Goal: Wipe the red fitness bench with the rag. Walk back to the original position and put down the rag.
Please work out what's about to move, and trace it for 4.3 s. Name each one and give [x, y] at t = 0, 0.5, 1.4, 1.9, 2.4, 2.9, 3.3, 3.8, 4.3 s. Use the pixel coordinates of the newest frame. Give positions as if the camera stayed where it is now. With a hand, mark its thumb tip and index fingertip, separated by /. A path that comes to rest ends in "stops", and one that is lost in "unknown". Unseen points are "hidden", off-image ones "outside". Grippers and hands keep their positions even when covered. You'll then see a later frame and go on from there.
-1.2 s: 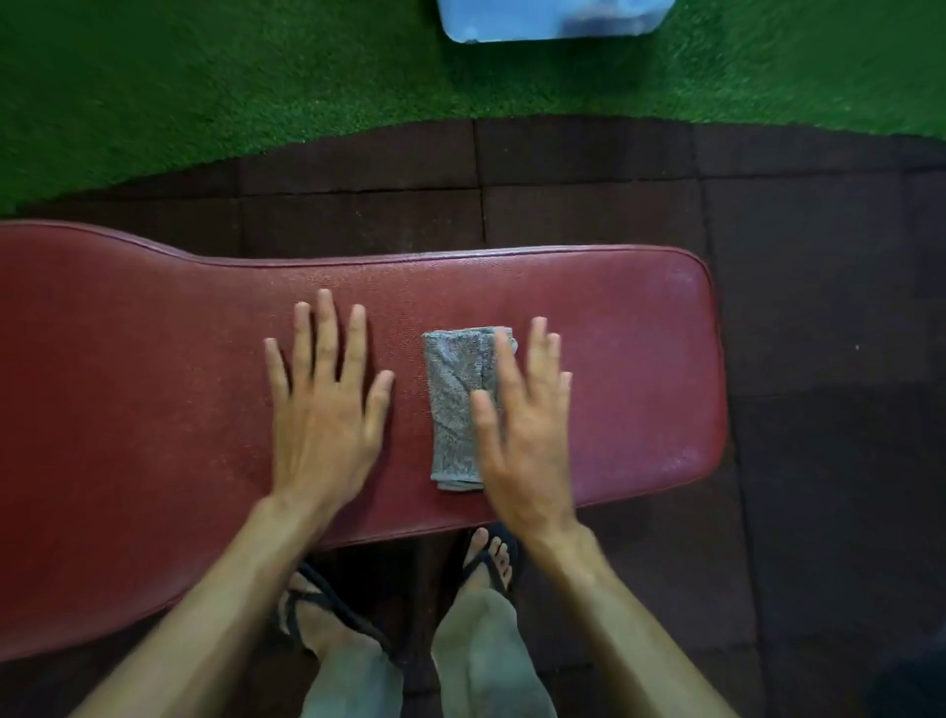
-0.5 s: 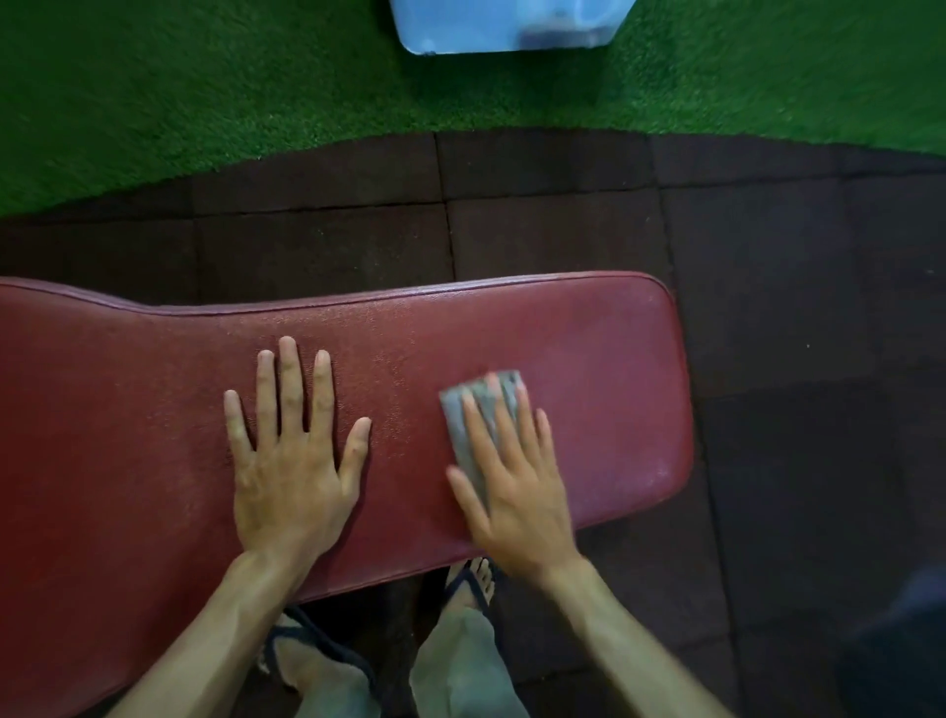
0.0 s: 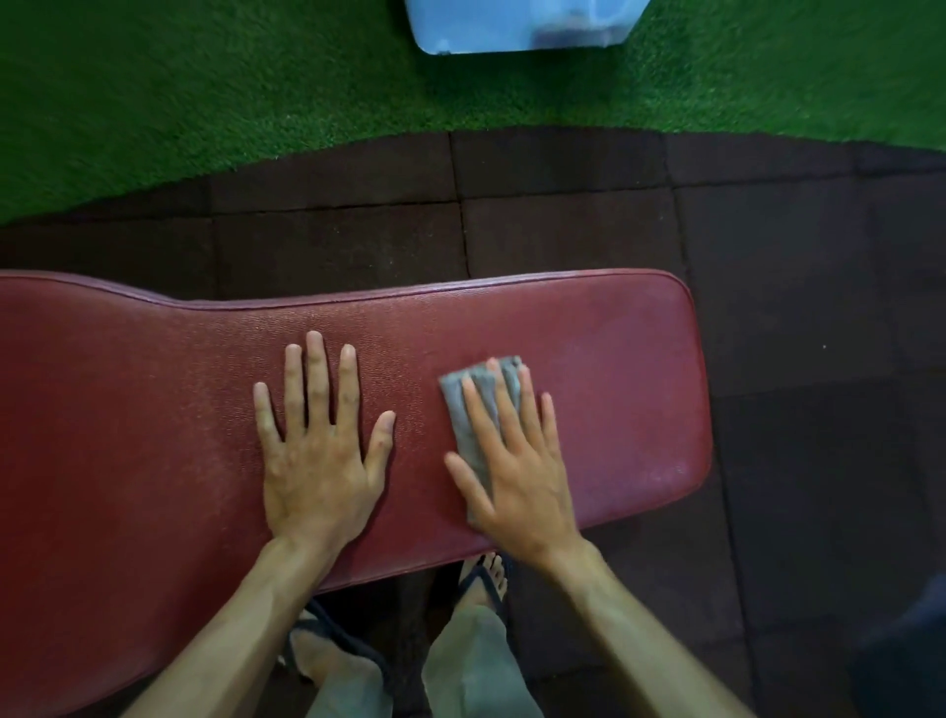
gray folded rag: [491, 432] [508, 449] outside outside outside outside outside outside outside
left hand: [382, 415]/[336, 351] [381, 415]/[338, 353] outside outside outside outside outside outside outside
right hand: [449, 451]/[475, 379] [484, 437]/[493, 382] outside outside outside outside outside outside outside

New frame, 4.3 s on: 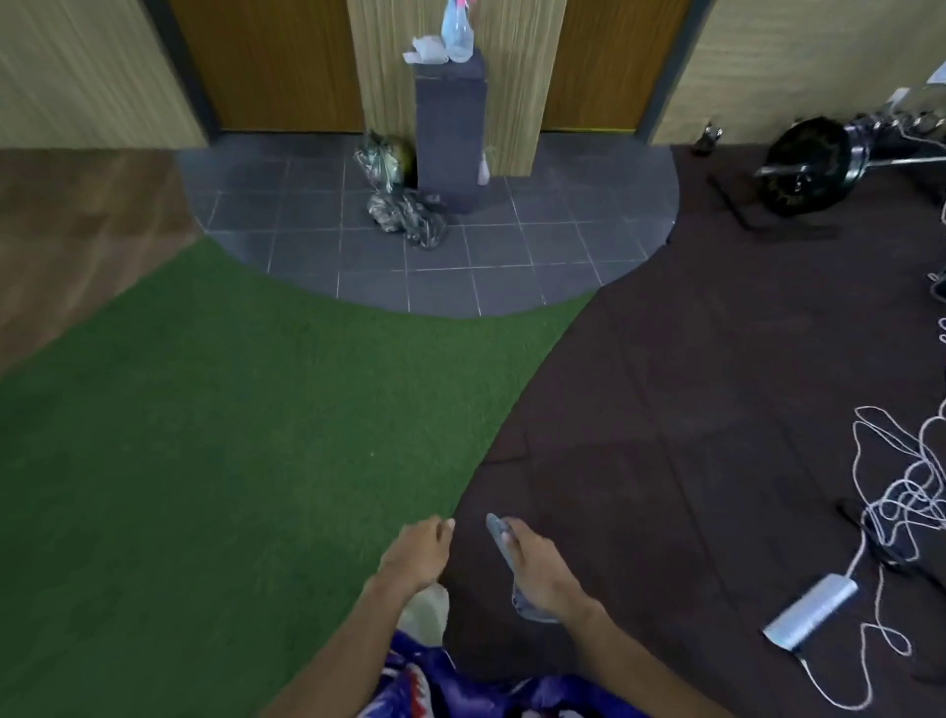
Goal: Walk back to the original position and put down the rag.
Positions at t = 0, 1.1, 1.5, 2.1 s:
gray folded rag: [514, 567] [478, 107] [465, 45] [457, 69]
left hand: [448, 522]/[445, 556] [441, 91]/[440, 104] [433, 39]/[430, 48] [432, 74]/[427, 65]
right hand: [506, 535]/[499, 532] [471, 94]/[467, 104] [459, 41]/[458, 46] [448, 74]/[438, 68]

